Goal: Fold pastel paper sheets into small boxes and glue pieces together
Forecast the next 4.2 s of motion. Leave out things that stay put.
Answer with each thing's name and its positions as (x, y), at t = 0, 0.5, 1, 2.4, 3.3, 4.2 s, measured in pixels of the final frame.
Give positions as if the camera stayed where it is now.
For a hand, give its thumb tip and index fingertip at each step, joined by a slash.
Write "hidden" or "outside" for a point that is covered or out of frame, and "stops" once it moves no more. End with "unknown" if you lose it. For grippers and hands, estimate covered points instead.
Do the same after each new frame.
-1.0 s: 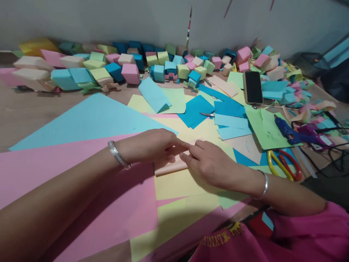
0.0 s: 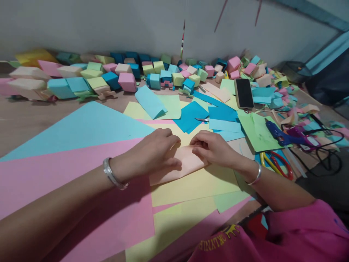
peach paper sheet: (184, 162) (180, 158) (174, 176) (201, 176) (176, 148) (183, 155)
left hand: (177, 161)/(177, 151) (177, 146)/(173, 151) (185, 153)/(173, 158) (192, 142)/(181, 152) (169, 118)/(162, 128) (174, 141)/(177, 134)
right hand: (196, 148)/(193, 148) (197, 138)/(197, 144) (193, 145)/(198, 150) (199, 132)/(204, 144) (191, 148)/(200, 159) (195, 145)/(192, 148)

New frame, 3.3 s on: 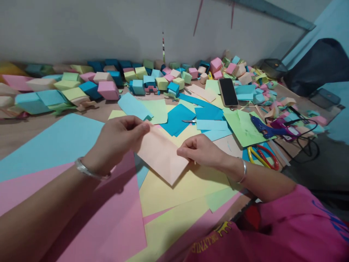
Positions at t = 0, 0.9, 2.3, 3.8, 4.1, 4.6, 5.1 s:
peach paper sheet: (162, 154) (172, 160) (163, 157) (154, 161) (154, 161) (178, 163) (172, 145)
left hand: (152, 125)/(147, 135) (161, 147)/(163, 139) (162, 145)/(157, 151) (165, 140)/(164, 144) (164, 142)/(159, 150) (168, 150)/(168, 156) (146, 133)/(145, 136)
right hand: (178, 152)/(188, 162) (183, 149)/(180, 152) (184, 141)/(192, 148) (182, 151)/(186, 157) (180, 152)/(186, 153) (188, 137)/(190, 142) (188, 131)/(193, 135)

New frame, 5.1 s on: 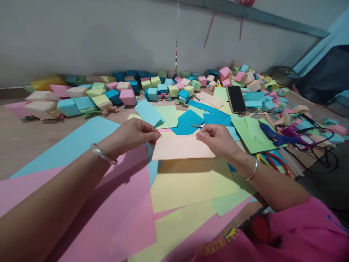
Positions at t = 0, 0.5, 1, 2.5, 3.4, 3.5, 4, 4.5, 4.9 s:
peach paper sheet: (182, 147) (191, 145) (187, 137) (183, 150) (177, 146) stops
left hand: (159, 135)/(157, 138) (185, 163)/(187, 131) (181, 146)/(180, 131) (172, 161)/(171, 162) (177, 182)/(171, 179) (179, 182)/(171, 177) (172, 168)/(171, 174) (164, 173)/(165, 181) (165, 172)/(164, 180)
right hand: (197, 134)/(201, 139) (199, 127)/(200, 134) (205, 120)/(196, 121) (199, 171)/(198, 175) (191, 172)/(189, 173) (189, 175)/(189, 172) (187, 167)/(190, 169) (188, 157)/(192, 161) (189, 154)/(195, 159)

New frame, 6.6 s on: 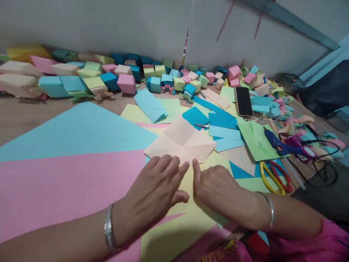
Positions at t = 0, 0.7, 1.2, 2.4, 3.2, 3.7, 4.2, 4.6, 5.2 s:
left hand: (188, 193)/(189, 167) (187, 195)/(183, 173) (171, 186)/(165, 192) (170, 190)/(179, 175) (168, 195)/(179, 177) (170, 196)/(179, 176) (178, 187)/(175, 193) (180, 180)/(180, 185) (178, 181)/(175, 189)
right hand: (206, 180)/(190, 163) (211, 184)/(197, 167) (209, 182)/(196, 164) unknown

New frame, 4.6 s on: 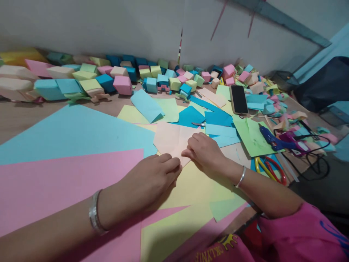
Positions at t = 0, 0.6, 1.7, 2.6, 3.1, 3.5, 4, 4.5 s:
peach paper sheet: (175, 143) (178, 142) (177, 140) (171, 141) (175, 148) stops
left hand: (177, 177)/(177, 182) (175, 179)/(172, 186) (182, 185)/(177, 181) (164, 162)/(165, 170) (164, 167)/(168, 175) unknown
right hand: (183, 151)/(192, 152) (197, 171)/(187, 167) (199, 175)/(188, 162) (193, 158)/(190, 159) (192, 155)/(188, 155) (190, 168)/(194, 171) (184, 159)/(193, 160) (183, 159)/(192, 160)

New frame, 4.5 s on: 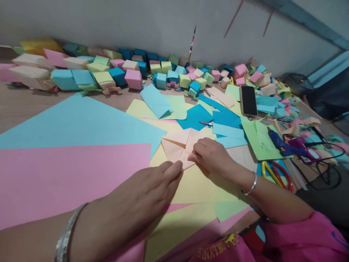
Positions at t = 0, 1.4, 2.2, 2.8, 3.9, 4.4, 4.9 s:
left hand: (161, 192)/(188, 184) (186, 191)/(181, 185) (180, 178)/(176, 185) (175, 164)/(175, 171) (168, 184)/(174, 180) (168, 184)/(174, 181) (167, 183)/(172, 186)
right hand: (189, 156)/(198, 158) (205, 157)/(209, 156) (220, 141)/(212, 137) (207, 150)/(205, 156) (209, 151)/(208, 156) (207, 160)/(203, 164) (203, 163)/(204, 165)

